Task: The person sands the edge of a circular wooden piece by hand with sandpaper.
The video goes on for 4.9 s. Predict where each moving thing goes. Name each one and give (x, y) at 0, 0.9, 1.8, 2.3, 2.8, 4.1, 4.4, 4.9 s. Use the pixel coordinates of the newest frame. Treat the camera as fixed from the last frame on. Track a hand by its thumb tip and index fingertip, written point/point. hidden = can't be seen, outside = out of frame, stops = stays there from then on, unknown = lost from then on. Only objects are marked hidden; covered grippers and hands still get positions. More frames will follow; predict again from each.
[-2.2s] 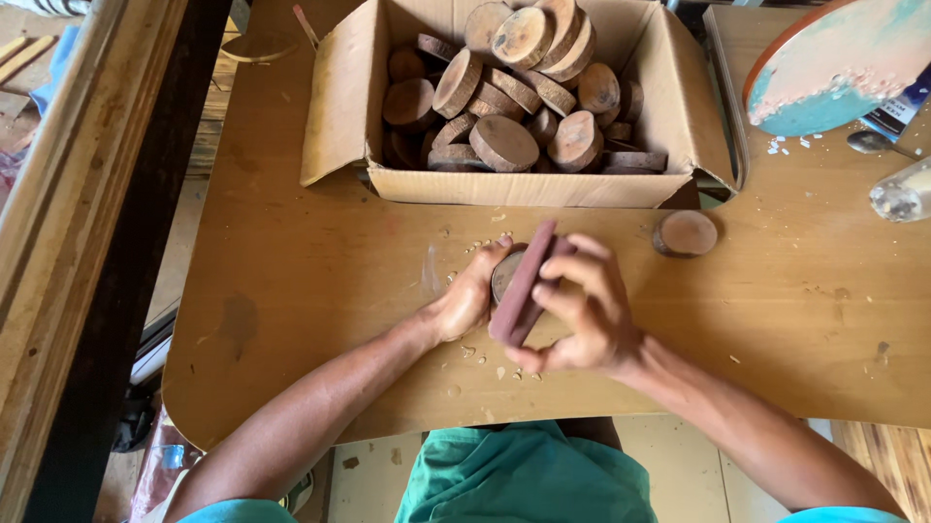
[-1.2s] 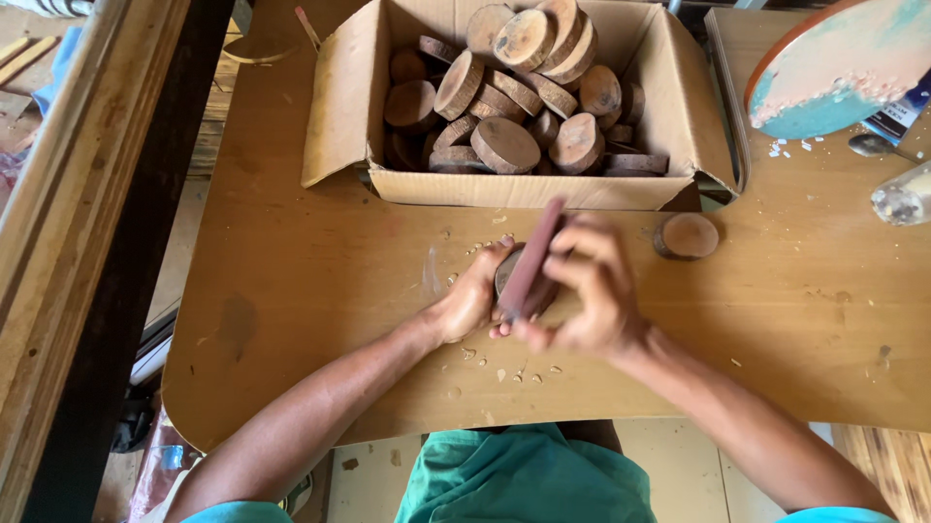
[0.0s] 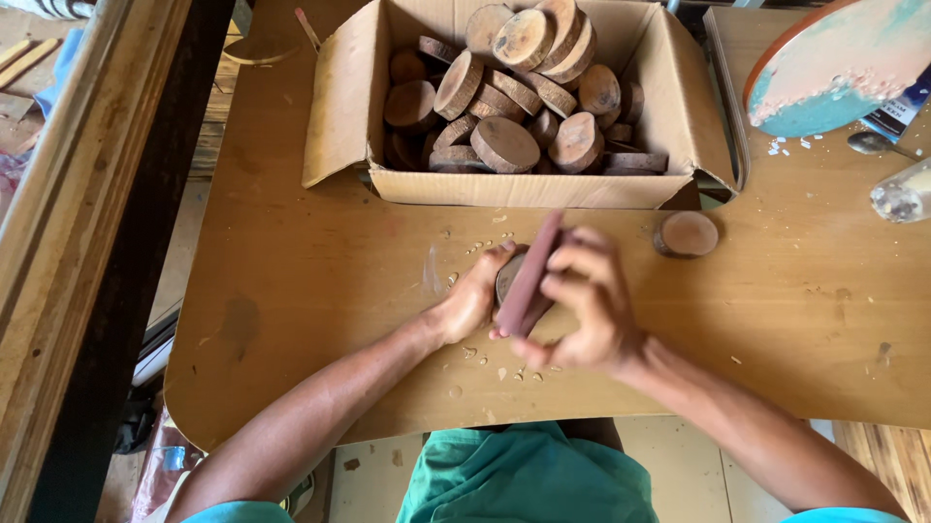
maroon sandpaper block: (534, 276) (529, 276) (529, 280) (535, 279) (555, 251) (549, 264) (545, 268) (534, 276)
left hand: (517, 245)/(550, 273) (519, 248)/(546, 285) (537, 248)/(563, 286) (511, 253)/(542, 279) (507, 242)/(550, 255) (505, 242)/(546, 232) (503, 254)/(542, 233) (498, 260)/(541, 232)
right hand: (509, 346)/(546, 284) (506, 341)/(544, 284) (503, 338)/(540, 288) (516, 339)/(548, 287) (533, 310)/(570, 260) (523, 317)/(560, 274) (519, 323)/(556, 280) (509, 325)/(539, 283)

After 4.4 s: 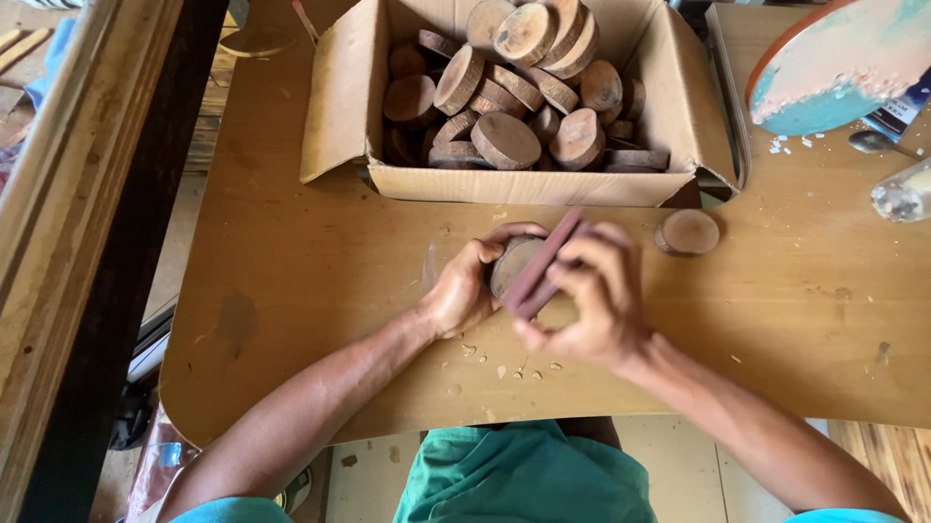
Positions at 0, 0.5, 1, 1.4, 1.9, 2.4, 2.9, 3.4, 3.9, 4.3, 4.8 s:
maroon sandpaper block: (545, 264) (535, 272) (539, 252) (543, 248) (564, 225) (580, 211) (566, 227) (559, 238) (558, 228) (561, 219) (529, 266)
left hand: (503, 250)/(543, 229) (498, 256)/(541, 228) (501, 254)/(538, 230) (507, 261)/(544, 233) (501, 270)/(542, 233) (490, 261)/(532, 226) (486, 259)/(526, 229) (483, 257)/(523, 223) (495, 256)/(535, 228) (491, 246)/(533, 217) (492, 248)/(533, 217)
right hand: (519, 320)/(557, 276) (508, 321)/(539, 280) (515, 304)/(550, 262) (518, 301)/(556, 255) (533, 274)/(576, 230) (547, 259)/(593, 219) (541, 279)/(578, 233) (537, 290)/(568, 245) (530, 277)/(563, 227) (536, 268)/(560, 200) (514, 325)/(538, 268)

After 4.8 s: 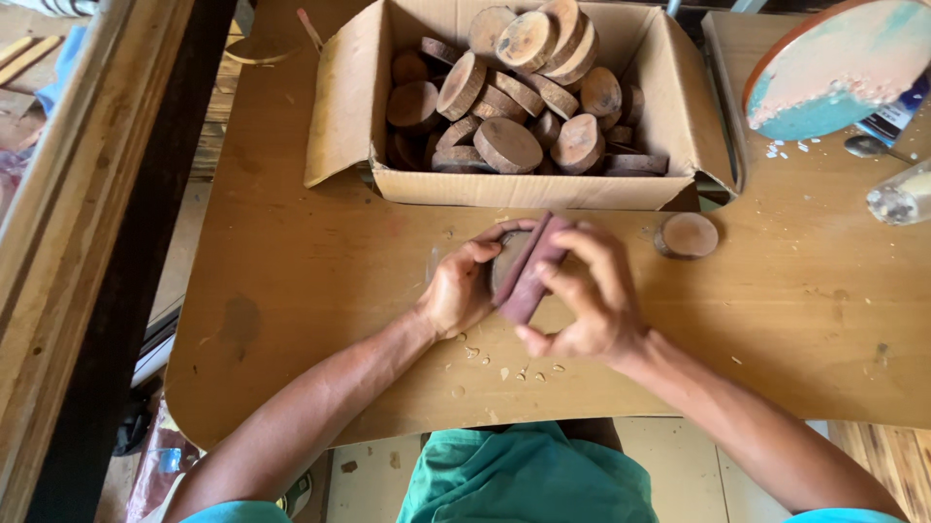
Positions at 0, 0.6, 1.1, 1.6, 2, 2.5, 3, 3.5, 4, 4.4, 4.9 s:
maroon sandpaper block: (532, 269) (574, 233) (574, 229) (565, 234) (567, 235) (566, 235) (554, 244) (558, 243) (556, 245) (556, 244) (524, 262)
right hand: (517, 327)/(541, 270) (552, 277)/(575, 229) (549, 277)/(574, 225) (541, 281)/(567, 231) (538, 283)/(569, 228) (537, 282)/(568, 232) (526, 288)/(553, 238) (529, 281)/(556, 231) (526, 290)/(552, 239) (524, 292)/(553, 238) (502, 310)/(514, 251)

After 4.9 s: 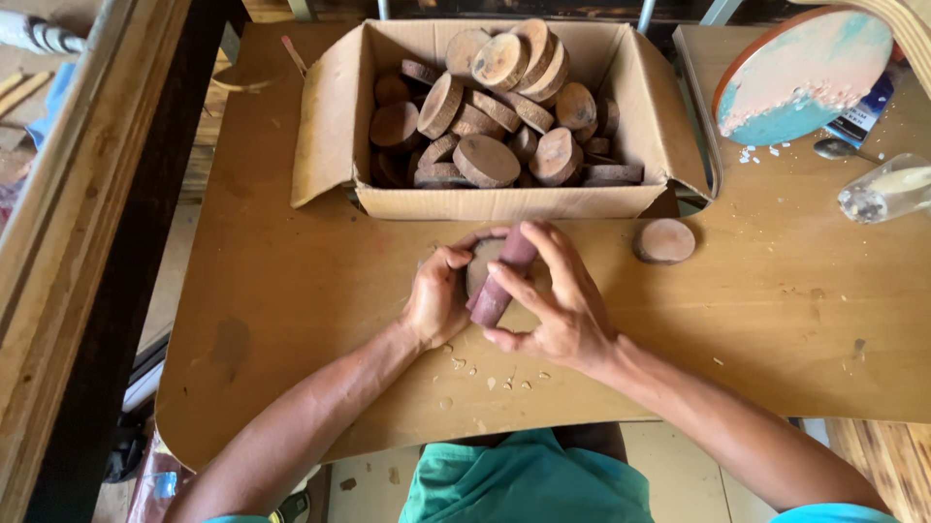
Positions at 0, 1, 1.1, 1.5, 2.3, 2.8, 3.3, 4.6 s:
maroon sandpaper block: (503, 276) (496, 300) (511, 276) (499, 282) (504, 284) (500, 290) (509, 276) (534, 239)
right hand: (485, 324)/(492, 267) (486, 352)/(493, 294) (493, 321)/(509, 263) (480, 329)/(494, 271) (480, 331)/(493, 272) (483, 340)/(494, 280) (489, 324)/(506, 263) (510, 290)/(541, 223)

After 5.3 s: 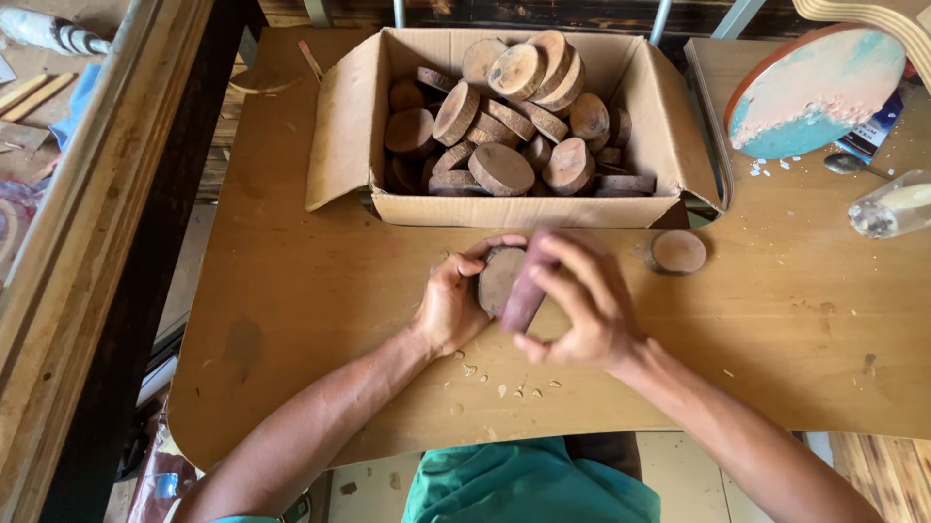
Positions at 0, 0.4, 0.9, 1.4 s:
maroon sandpaper block: (529, 282) (522, 295) (531, 271) (545, 253)
right hand: (513, 333)/(531, 269) (506, 342)/(520, 281) (507, 318)/(526, 253) (523, 299)/(546, 235)

